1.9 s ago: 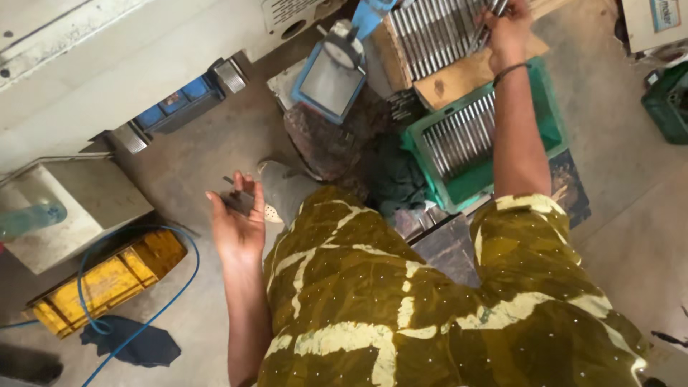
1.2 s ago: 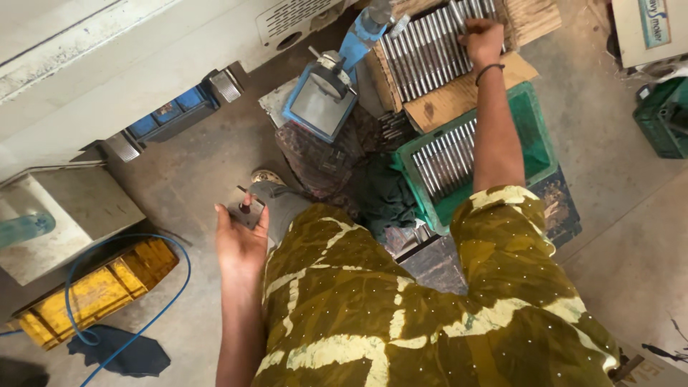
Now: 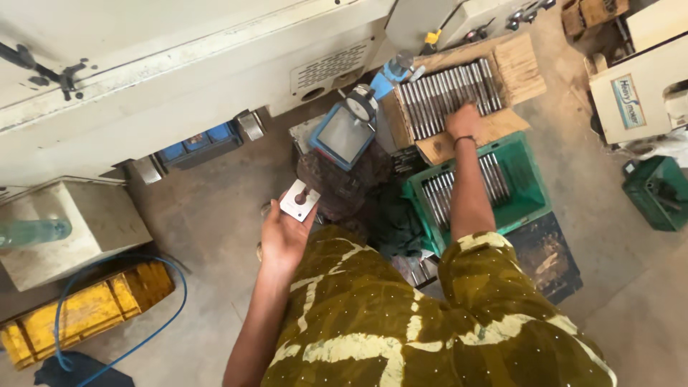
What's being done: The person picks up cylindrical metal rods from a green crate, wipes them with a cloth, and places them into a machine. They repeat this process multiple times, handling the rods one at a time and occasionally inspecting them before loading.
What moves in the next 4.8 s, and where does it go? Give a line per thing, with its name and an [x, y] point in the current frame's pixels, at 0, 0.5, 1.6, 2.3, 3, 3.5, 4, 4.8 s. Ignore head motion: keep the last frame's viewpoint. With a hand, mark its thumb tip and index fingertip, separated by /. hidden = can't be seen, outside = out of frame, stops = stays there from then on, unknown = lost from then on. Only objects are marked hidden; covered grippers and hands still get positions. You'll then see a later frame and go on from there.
square metal gauge plate: [299, 200] [295, 201] [361, 190] [360, 181] stops
dark green cloth: [396, 223] [396, 223] [396, 223] [395, 208] [265, 237] [210, 223] [240, 220] [338, 220]
left hand: [271, 199]/[295, 187] [267, 204]/[289, 191] [303, 196]/[321, 188] [295, 187]/[323, 165] [258, 212]/[263, 181] [193, 224]/[229, 182] [250, 209]/[236, 175] [351, 243]/[330, 191]
right hand: [454, 112]/[466, 106] [444, 104]/[466, 95] [367, 181]/[364, 175] [392, 226]/[388, 203] [271, 228]/[249, 197] [219, 214]/[201, 183] [242, 193]/[234, 170] [321, 203]/[318, 174]

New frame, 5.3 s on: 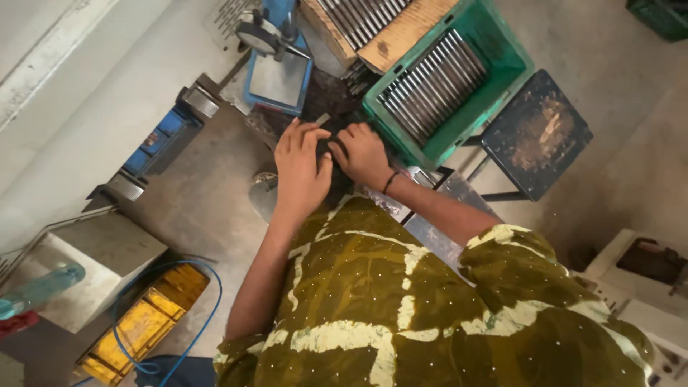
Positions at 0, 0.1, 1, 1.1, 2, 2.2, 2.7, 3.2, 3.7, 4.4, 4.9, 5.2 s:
dark green cloth: [338, 161] [348, 152] [367, 155] [367, 155] [367, 155] [367, 155] [367, 155] [367, 155] hidden hidden hidden hidden
machined steel rod: hidden hidden hidden hidden hidden hidden hidden hidden [41, 353] [93, 327] [59, 372] [46, 384]
machined steel rod: hidden hidden hidden hidden hidden hidden hidden hidden [33, 345] [91, 316] [64, 362] [43, 374]
left hand: [327, 155]/[324, 132] [335, 155]/[332, 132] [321, 138]/[334, 130] [319, 138]/[333, 131] [314, 147]/[331, 140] [305, 150]/[325, 144] [259, 156]/[284, 145] [232, 253]/[194, 214] [25, 352]/[12, 326] outside outside outside
right hand: [335, 149]/[342, 143] [350, 155]/[349, 138] [396, 121]/[391, 103] [395, 117]/[390, 101] [401, 102]/[403, 97] [406, 113]/[407, 113] [423, 115]/[419, 111] [231, 230]/[206, 233] outside [126, 290]/[112, 278] [108, 332]/[101, 321] [118, 345]/[99, 339]

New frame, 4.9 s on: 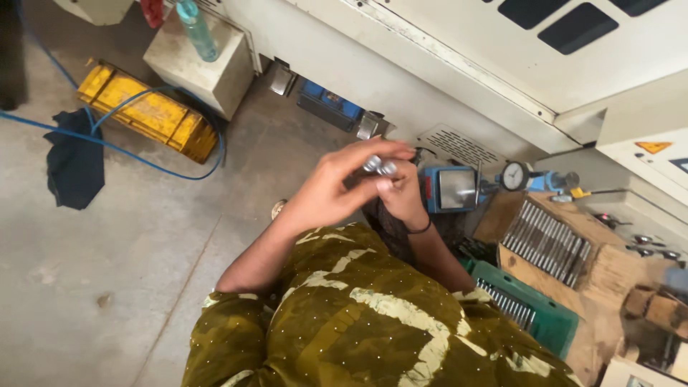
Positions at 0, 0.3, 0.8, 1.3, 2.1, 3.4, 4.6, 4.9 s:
machined steel rod: [372, 164] [346, 152] [329, 144] [364, 169] [336, 161] [302, 147] [323, 146] [327, 149]
machined steel rod: [387, 169] [359, 150] [337, 136] [379, 168] [370, 155] [323, 150] [340, 141] [358, 147]
left hand: [390, 180]/[402, 143] [353, 138]/[367, 128] [307, 102]/[325, 91] [382, 175]/[396, 160] [348, 137]/[364, 116] [274, 122]/[283, 110] [347, 144]/[344, 139] [356, 152]/[357, 134]
right hand: [365, 177]/[363, 166] [356, 186]/[352, 169] [392, 161]/[361, 154] [355, 185]/[353, 163] [387, 175]/[376, 169] [341, 172]/[344, 155] [354, 168]/[360, 139] [356, 167]/[357, 147]

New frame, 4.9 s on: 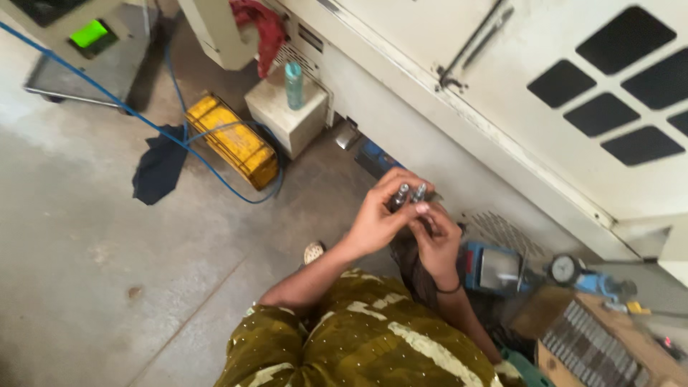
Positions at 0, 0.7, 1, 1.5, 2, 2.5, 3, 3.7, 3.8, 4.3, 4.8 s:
machined steel rod: [399, 198] [389, 199] [384, 196] [369, 201] [403, 173] [466, 96] [542, 20] [558, 25] [543, 22] outside outside
machined steel rod: [421, 202] [417, 204] [410, 201] [417, 200] [446, 181] [525, 134] [522, 131] [532, 110] [532, 103] [576, 67] outside
sliding machine door with long handle: [414, 24] [414, 24] [414, 24] [414, 24] [414, 24] [414, 24] [414, 24] outside outside outside outside
left hand: [423, 206]/[428, 191] [417, 208]/[418, 195] [414, 194]/[418, 183] [386, 175]/[396, 178] [424, 163]/[433, 163] [489, 84]/[505, 72] [587, 2]/[601, 5] [597, 20]/[598, 15] [579, 16]/[580, 7] outside outside
right hand: [411, 219]/[417, 203] [406, 224]/[398, 214] [403, 232]/[407, 217] [442, 221]/[436, 201] [480, 188]/[454, 176] [566, 138]/[533, 129] [567, 131]/[531, 129] [580, 110]/[542, 109] [579, 102]/[541, 103] [625, 57]/[581, 63] outside

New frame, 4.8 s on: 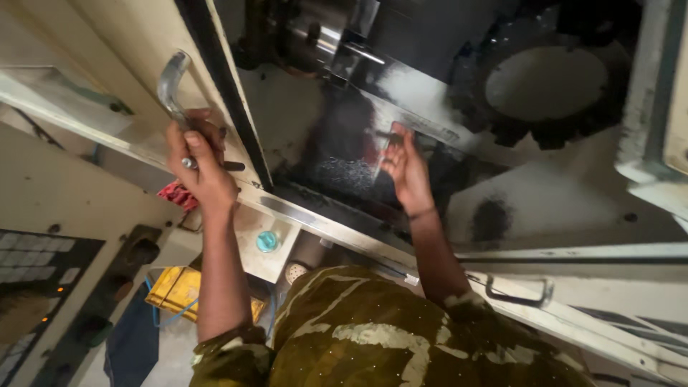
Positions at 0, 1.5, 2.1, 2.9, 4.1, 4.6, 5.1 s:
machined steel rod: [210, 164] [250, 151] [261, 156] [250, 145] [239, 145] [292, 180] [362, 232]
machined steel rod: [385, 154] [410, 90] [395, 86] [402, 70] [387, 101] [456, 166] [489, 258]
sliding machine door with long handle: [124, 70] [148, 53] [141, 49] [140, 25] [151, 32] [206, 30] [319, 101]
left hand: [189, 133]/[207, 118] [237, 123]/[242, 110] [246, 133]/[250, 121] [233, 123]/[236, 108] [217, 118]/[234, 109] [285, 157]/[292, 146] [379, 221]/[385, 216]
right hand: [410, 134]/[392, 127] [442, 74]/[422, 70] [421, 57]/[396, 60] [395, 68]/[406, 56] [380, 106]/[385, 92] [442, 171]/[447, 176] [483, 246]/[467, 248]

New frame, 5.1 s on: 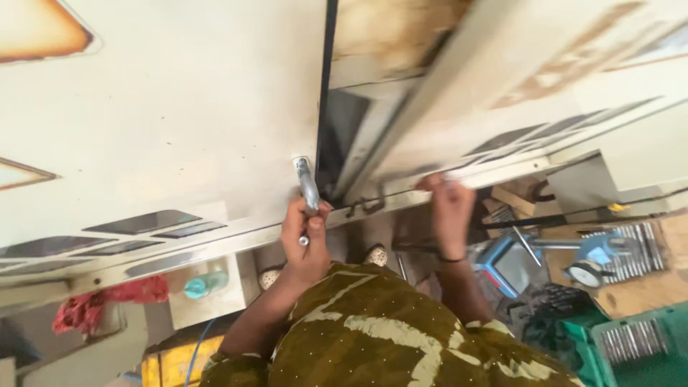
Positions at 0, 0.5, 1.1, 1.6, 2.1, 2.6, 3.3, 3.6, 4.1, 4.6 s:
machined steel rod: [305, 238] [308, 227] [342, 236] [418, 251] [444, 223] [436, 191] [427, 181] [431, 174] [415, 128] [403, 102]
machined steel rod: [446, 181] [367, 211] [481, 199] [564, 196] [606, 182] [632, 177] [638, 170] [639, 169] [639, 164] [652, 159]
sliding machine door with long handle: [167, 134] [227, 167] [283, 191] [308, 220] stops
sliding machine door with short handle: [527, 91] [461, 125] [572, 137] [612, 149] [635, 136] [658, 134] [652, 137] [663, 128] [669, 120] [679, 113]
left hand: [315, 217]/[320, 206] [290, 219]/[296, 200] [306, 264]/[258, 229] [441, 240]/[442, 222] [439, 211]/[447, 218] [418, 196]/[427, 191] [420, 171]/[442, 171] [408, 152]/[442, 165] [421, 137]/[408, 110] [414, 97]/[412, 109]
right hand: [434, 173]/[422, 182] [360, 220]/[355, 225] [469, 196]/[466, 202] [556, 184]/[547, 198] [611, 164]/[594, 181] [639, 160]/[617, 175] [644, 155]/[620, 168] [643, 153]/[622, 166] [644, 146]/[622, 162] [659, 142]/[636, 155]

